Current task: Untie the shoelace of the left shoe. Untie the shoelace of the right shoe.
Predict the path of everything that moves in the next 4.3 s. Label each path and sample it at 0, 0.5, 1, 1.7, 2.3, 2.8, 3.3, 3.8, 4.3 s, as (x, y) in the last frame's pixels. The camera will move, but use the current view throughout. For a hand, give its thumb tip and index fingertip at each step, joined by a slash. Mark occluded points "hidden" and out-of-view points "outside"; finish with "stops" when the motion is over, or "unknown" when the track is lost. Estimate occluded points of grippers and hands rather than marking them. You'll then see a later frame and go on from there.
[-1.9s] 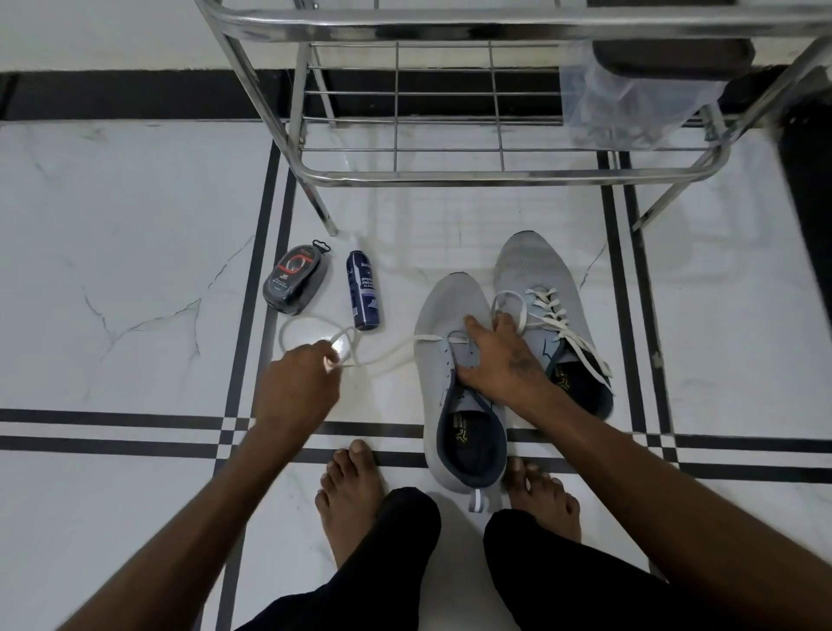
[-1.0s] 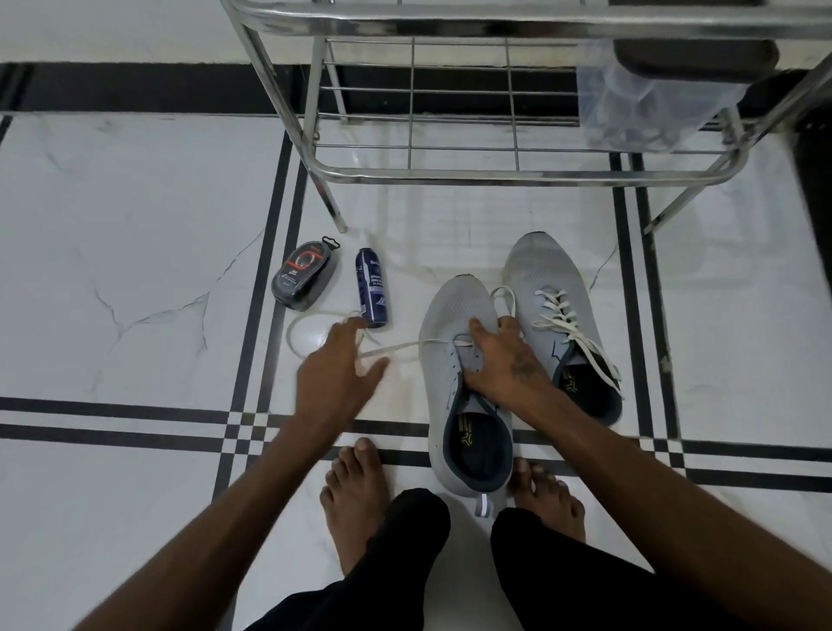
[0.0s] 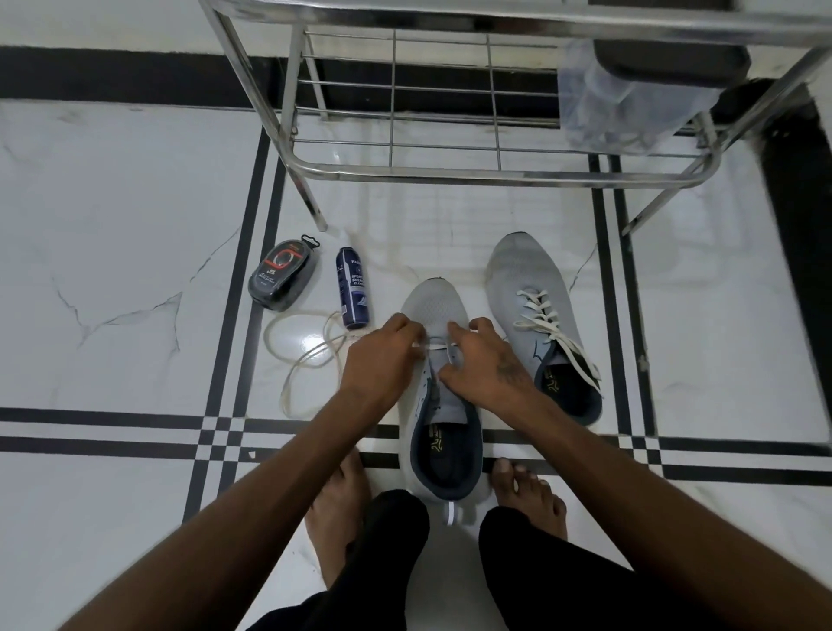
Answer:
grey sneaker: (439, 388) (439, 387) (437, 383) (438, 386) (442, 385) (440, 390) (421, 391) (429, 373) (429, 373)
white shoelace: (318, 351) (315, 348) (329, 342) (345, 328) (336, 341) (308, 361) (309, 354) (393, 317) (596, 324)
left hand: (417, 345)/(420, 334) (422, 337)/(413, 331) (413, 329)/(407, 335) (354, 316)/(357, 323) (331, 323)/(320, 335) (305, 371)/(297, 375) (342, 375)/(338, 373) (405, 307)/(389, 303) (506, 316)/(484, 265)
right hand: (440, 366)/(449, 330) (445, 361)/(449, 332) (457, 354)/(463, 339) (457, 359)/(456, 344) (459, 364)/(455, 316) (450, 367)/(445, 319) (423, 361)/(423, 319) (396, 351)/(401, 267) (586, 289)/(570, 292)

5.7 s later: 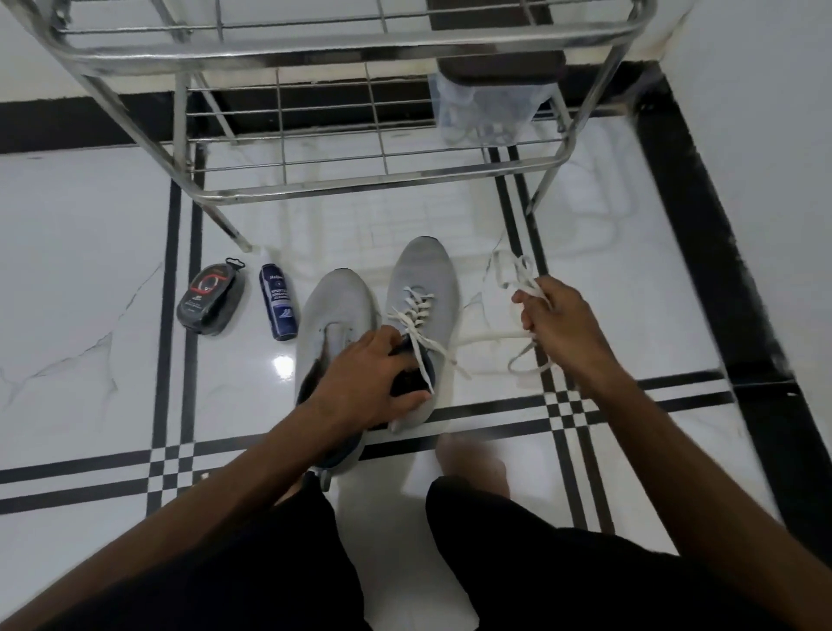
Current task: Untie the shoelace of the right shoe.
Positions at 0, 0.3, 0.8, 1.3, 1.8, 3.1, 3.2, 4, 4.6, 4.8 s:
grey sneaker: (420, 325) (420, 334) (426, 337) (425, 340) (422, 342) (442, 339) stops
white shoelace: (523, 312) (583, 313) (531, 326) (548, 333) stops
white shoelace: (415, 325) (429, 334) (441, 337) (435, 339) (425, 333) (453, 329) (453, 331) (450, 317) (445, 326) (450, 319)
left hand: (426, 394)/(421, 364) (410, 388)/(422, 368) (429, 358)/(431, 327) (412, 336)/(416, 335) (400, 323)/(399, 324) (432, 343)/(423, 350) (431, 338)/(428, 349) (454, 345)/(450, 331) (428, 326)/(429, 333) (444, 330)/(439, 330)
right hand: (530, 295)/(516, 301) (576, 296)/(565, 304) (530, 350)/(528, 345) (438, 358)/(439, 344) (449, 370)/(424, 331) (488, 304)/(494, 312) (499, 329)/(500, 332) (455, 362)/(451, 321) (447, 369)/(445, 322) (445, 370)/(443, 322)

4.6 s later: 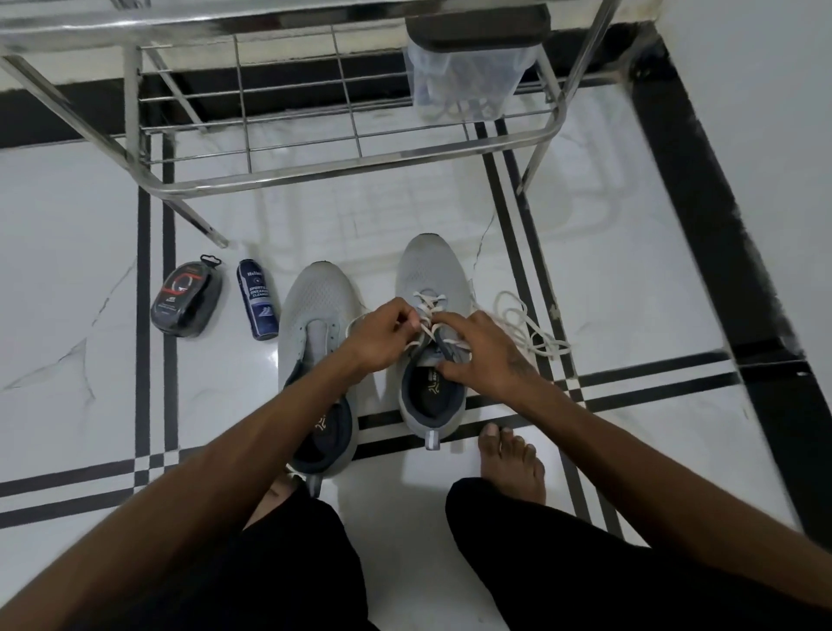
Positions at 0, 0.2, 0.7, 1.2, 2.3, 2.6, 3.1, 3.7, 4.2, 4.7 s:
grey sneaker: (433, 336) (433, 336) (433, 340) (436, 338) (434, 341) (436, 341) (438, 344) (437, 341) (439, 343) (462, 328)
white shoelace: (426, 321) (428, 314) (421, 330) (423, 327) (431, 319) (412, 335) (420, 334) (422, 314) (436, 320) (449, 308)
left hand: (414, 319)/(416, 327) (431, 323)/(426, 323) (380, 299)/(386, 314) (398, 311)/(405, 324) (432, 350)/(420, 337) (353, 303)/(346, 312) (393, 317)/(382, 324) (413, 362)/(408, 332) (423, 361)/(410, 337) (423, 337)/(414, 336)
right hand: (437, 363)/(432, 314) (434, 364)/(431, 314) (430, 370)/(430, 321) (443, 367)/(436, 315) (436, 373)/(428, 317) (436, 377)/(431, 321) (439, 382)/(433, 327) (431, 345)/(434, 333) (456, 325)/(453, 315) (474, 340)/(462, 329)

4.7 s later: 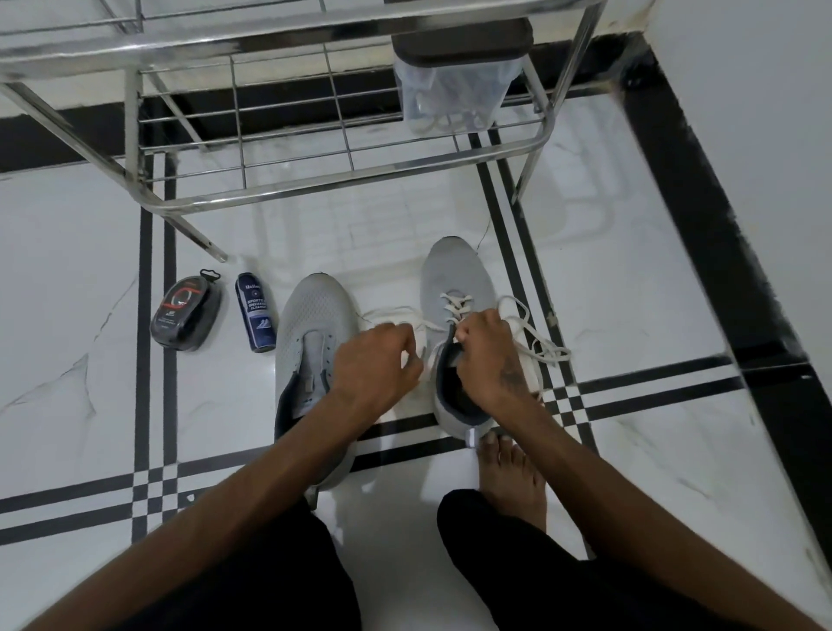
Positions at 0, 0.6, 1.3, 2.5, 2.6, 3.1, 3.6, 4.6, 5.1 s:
grey sneaker: (458, 336) (444, 352) (441, 359) (442, 362) (440, 364) (440, 366) (442, 368) (441, 372) (437, 373)
white shoelace: (445, 316) (457, 337) (457, 338) (428, 341) (424, 342) (422, 342) (424, 344) (443, 345) (427, 346)
left hand: (418, 346)/(410, 345) (420, 360)/(409, 366) (417, 369)/(407, 375) (404, 331)/(399, 342) (378, 324)/(380, 336) (382, 314)/(386, 325) (397, 325)/(390, 340) (448, 361)/(436, 344) (421, 342)/(416, 323)
right hand: (471, 348)/(458, 337) (522, 323)/(507, 332) (543, 308)/(538, 313) (437, 391)/(436, 341) (435, 395)/(432, 344) (437, 396)/(433, 347) (437, 396)/(434, 346) (432, 400)/(430, 354) (431, 407)/(428, 354)

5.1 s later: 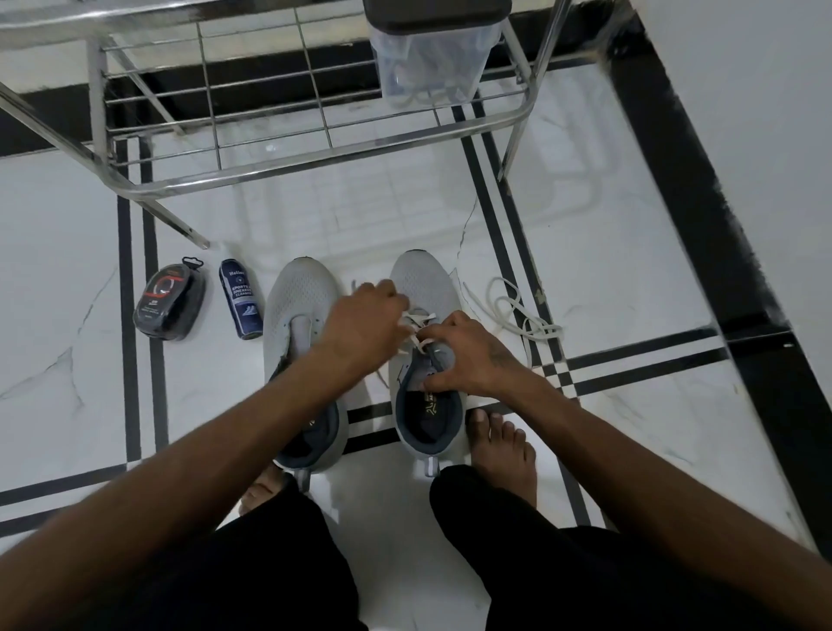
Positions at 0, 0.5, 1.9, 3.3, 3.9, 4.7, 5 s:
white shoelace: (415, 328) (418, 326) (415, 326) (417, 332) (413, 330) (376, 302) (416, 332)
left hand: (408, 323)/(404, 305) (415, 350)/(397, 307) (412, 378)/(398, 325) (403, 311)/(404, 307) (379, 292)/(379, 293) (436, 339)/(425, 331) (370, 320)/(383, 313)
right hand: (421, 388)/(417, 335) (422, 368)/(421, 347) (430, 339)/(440, 345) (428, 359)/(421, 318) (434, 362)/(435, 322) (431, 359)/(453, 341) (441, 356)/(455, 352)

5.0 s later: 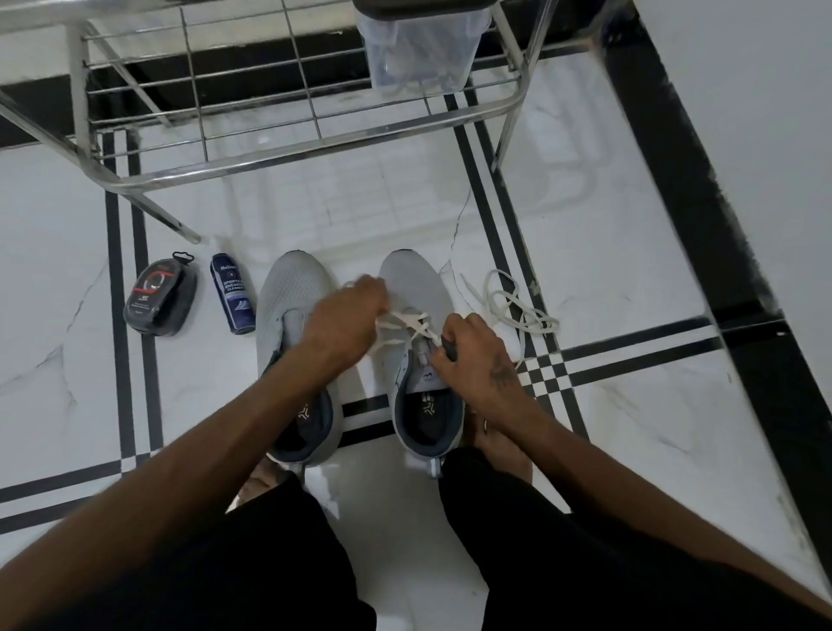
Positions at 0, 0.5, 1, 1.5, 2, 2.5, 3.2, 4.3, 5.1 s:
white shoelace: (410, 325) (431, 322) (413, 325) (410, 323) (381, 310) (418, 317) (428, 320) (406, 315) (432, 314)
left hand: (363, 313)/(376, 306) (432, 335)/(416, 325) (376, 302)/(373, 286) (378, 319)/(389, 296) (420, 366)/(403, 325) (401, 354)/(395, 320) (392, 361)/(387, 327) (398, 356)/(398, 318) (421, 319)/(427, 308)
right hand: (435, 348)/(449, 344) (442, 354)/(452, 352) (443, 353)/(456, 354) (437, 351)/(448, 350) (419, 343)/(410, 334) (444, 311)/(440, 291) (491, 289)/(484, 278) (430, 338)/(429, 327) (428, 364)/(431, 315)

